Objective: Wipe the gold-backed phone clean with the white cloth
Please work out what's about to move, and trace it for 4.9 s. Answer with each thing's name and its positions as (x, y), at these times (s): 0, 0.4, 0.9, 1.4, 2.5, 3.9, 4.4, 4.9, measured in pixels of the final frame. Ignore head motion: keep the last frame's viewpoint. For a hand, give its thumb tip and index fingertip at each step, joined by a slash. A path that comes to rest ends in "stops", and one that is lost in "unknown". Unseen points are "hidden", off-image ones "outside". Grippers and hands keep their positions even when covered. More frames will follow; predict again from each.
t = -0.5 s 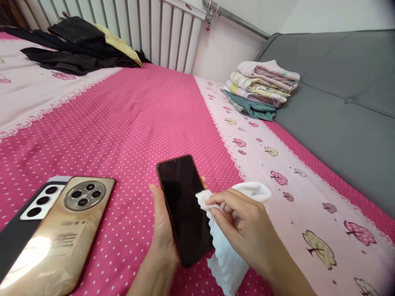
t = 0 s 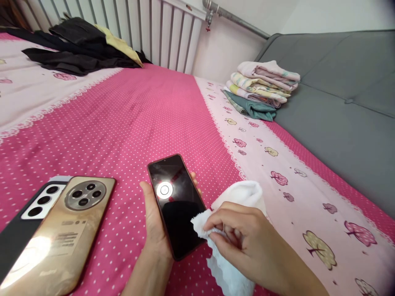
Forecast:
red-edged phone with black screen: (177, 206) (177, 202) (178, 201) (187, 194) (204, 187) (192, 193) stops
white cloth: (236, 204) (231, 210) (231, 215) (229, 210) (236, 205) (229, 212) stops
left hand: (150, 181)/(186, 182) (152, 183)/(185, 186) (156, 184)/(187, 184) (162, 190)/(196, 191) (188, 198)/(205, 223) (180, 188)/(204, 189) stops
right hand: (219, 233)/(205, 236) (202, 250)/(190, 252) (192, 256)/(180, 260) (195, 239)/(185, 242) (204, 227)/(196, 231) (198, 255)/(190, 261) stops

